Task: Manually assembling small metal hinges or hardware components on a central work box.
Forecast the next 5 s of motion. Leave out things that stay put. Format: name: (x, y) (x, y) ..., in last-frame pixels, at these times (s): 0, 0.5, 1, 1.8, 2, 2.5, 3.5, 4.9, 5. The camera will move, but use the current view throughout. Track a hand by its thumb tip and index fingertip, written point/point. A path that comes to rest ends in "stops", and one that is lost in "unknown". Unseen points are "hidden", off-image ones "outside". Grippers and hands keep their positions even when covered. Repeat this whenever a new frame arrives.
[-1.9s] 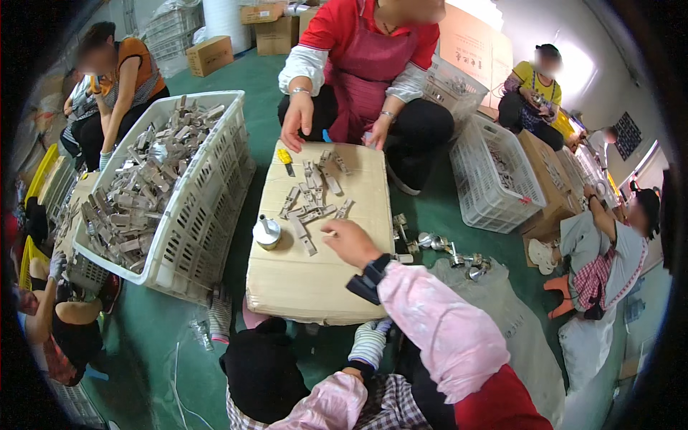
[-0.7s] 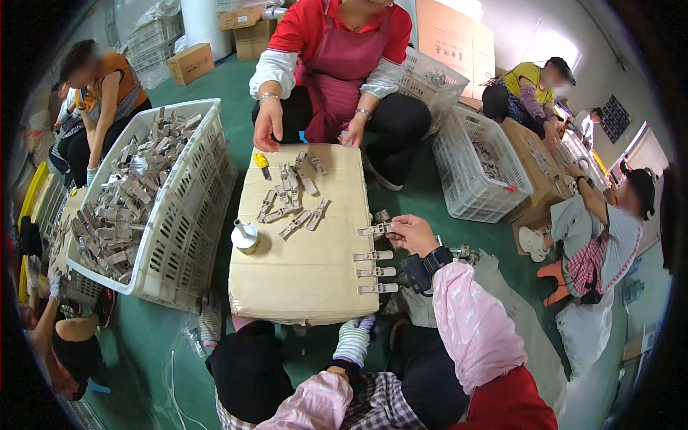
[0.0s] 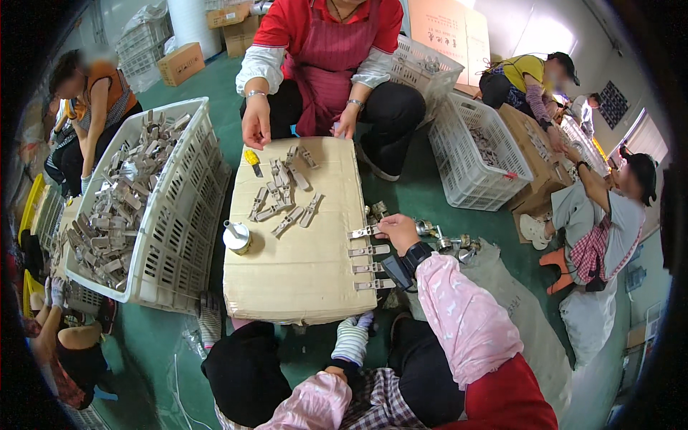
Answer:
flat metal hinge clip: (311, 210) (311, 210) (311, 210) (311, 210) (298, 211) (307, 215) (363, 215) stops
right hand: (377, 223)/(379, 222) (376, 225)/(377, 224) (377, 230)/(378, 230) (319, 219)/(330, 217) (310, 219)/(318, 216) (318, 224)/(323, 217) (377, 211)/(376, 211) (376, 218)/(377, 219) (375, 218)/(376, 219)

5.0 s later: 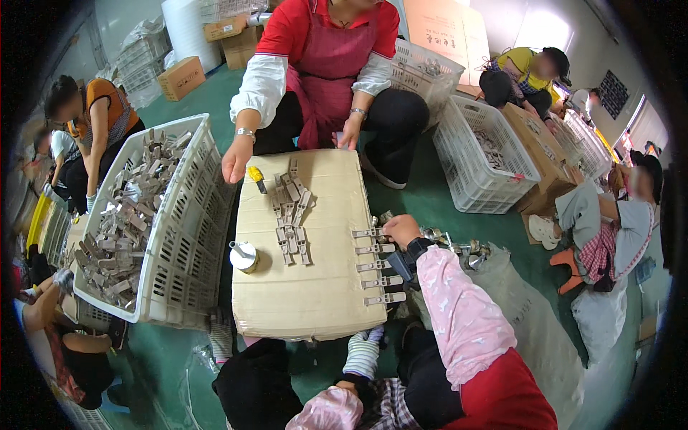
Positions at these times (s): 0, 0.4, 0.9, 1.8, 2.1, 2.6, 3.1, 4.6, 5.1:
flat metal hinge clip: (302, 206) (302, 206) (310, 228) (369, 216) (369, 217) (367, 217) (367, 219) hidden (368, 218)
right hand: (382, 229)/(383, 230) (337, 215)/(330, 201) (316, 211)/(315, 210) (382, 211)/(382, 209) (381, 212)/(380, 211) (379, 212)/(378, 211) (379, 214)/(378, 213) (354, 230)/(352, 222) (464, 236)/(464, 232)

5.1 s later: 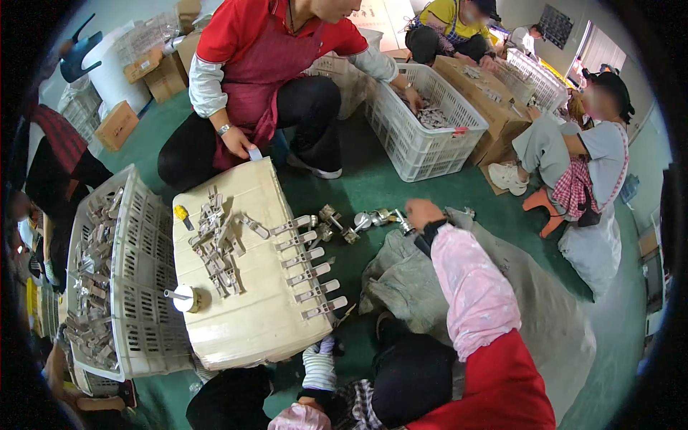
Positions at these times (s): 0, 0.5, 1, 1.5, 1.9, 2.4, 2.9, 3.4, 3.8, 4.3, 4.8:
round metal hub with shaft: (407, 224) (409, 230) (406, 227) (438, 228) (389, 241) (313, 333) stops
left hand: (330, 333)/(330, 330) (328, 346)/(333, 348) (327, 342)/(331, 344) (333, 326)/(335, 326) (324, 323)/(328, 324) (333, 334)/(341, 337) stops
right hand: (408, 212)/(408, 208) (405, 231)/(412, 223) (401, 236)/(409, 221) (443, 224)/(445, 210) (404, 253)/(400, 202) (333, 339)/(315, 307) (334, 335)/(318, 306) (330, 337)/(313, 310) stops

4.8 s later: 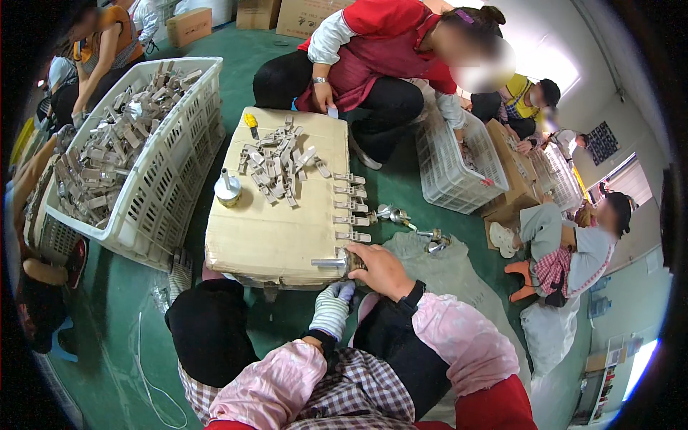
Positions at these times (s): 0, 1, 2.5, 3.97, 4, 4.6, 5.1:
round metal hub with shaft: (347, 261) (345, 260) (344, 261) (342, 251) (342, 251) (340, 243) (339, 238)
left hand: (351, 285)/(353, 288) (359, 288)/(353, 282) (347, 279)/(338, 240) (344, 235)/(332, 232) (343, 233)/(331, 231) (343, 222)/(331, 212) (329, 232)/(331, 218)
right hand: (352, 275)/(353, 247) (352, 274)/(351, 247) (356, 260)/(350, 243) (347, 256)/(350, 262) (347, 256)/(350, 262) (369, 242)/(378, 236) (344, 254)/(349, 224)

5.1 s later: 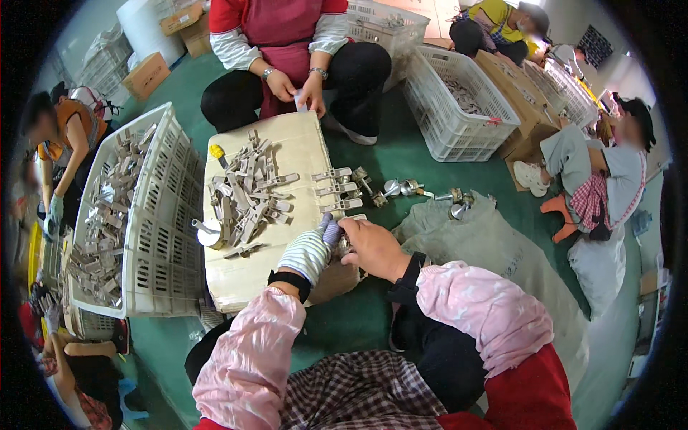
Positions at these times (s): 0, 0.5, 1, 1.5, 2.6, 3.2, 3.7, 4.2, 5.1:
round metal hub with shaft: (341, 243) (340, 238) (341, 229) (343, 225) (333, 208) (333, 196) (335, 197) (328, 187) (328, 170)
left hand: (330, 238)/(330, 221) (321, 241)/(309, 238) (316, 240)/(312, 235) (329, 234)/(325, 230) (316, 214)/(310, 209) (316, 201)/(314, 202) (319, 198)/(319, 196) (309, 192)/(312, 192) (314, 177)/(298, 171)
right hand: (348, 261)/(342, 228) (349, 253)/(344, 226) (350, 236)/(344, 218) (351, 227)/(344, 215) (347, 219)/(340, 195) (343, 200)/(336, 191) (354, 215)/(336, 178) (341, 201)/(326, 164) (342, 179)/(335, 168)

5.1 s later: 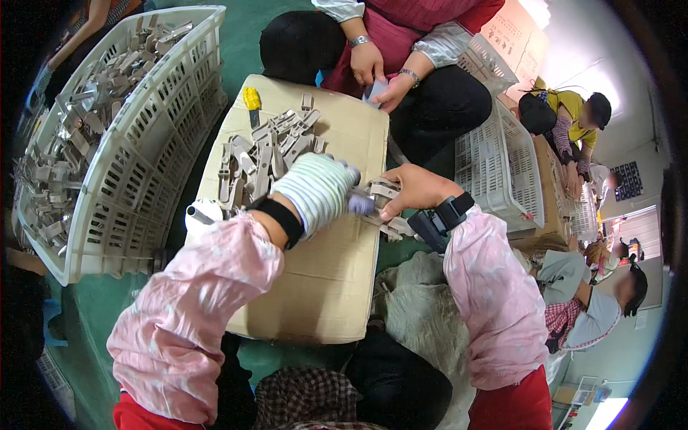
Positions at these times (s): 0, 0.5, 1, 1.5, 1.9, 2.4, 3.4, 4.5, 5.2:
round metal hub with shaft: (378, 201) (370, 193) (377, 180) (375, 165) (379, 150) (378, 137) (379, 128) (349, 334) (359, 312)
left hand: (362, 204)/(343, 184) (370, 204)/(351, 190) (380, 195)/(372, 180) (373, 175)/(367, 167) (368, 158)/(365, 149) (376, 150)/(371, 136) (382, 117)/(372, 121) (337, 332)/(342, 317) (364, 329)/(358, 315)
right hand: (389, 219)/(381, 197) (380, 202)/(375, 192) (387, 208)/(389, 165) (378, 182)/(378, 161) (378, 162)/(376, 127) (381, 136)/(380, 125) (383, 145)/(386, 110) (354, 351)/(358, 324) (359, 335)/(363, 295)

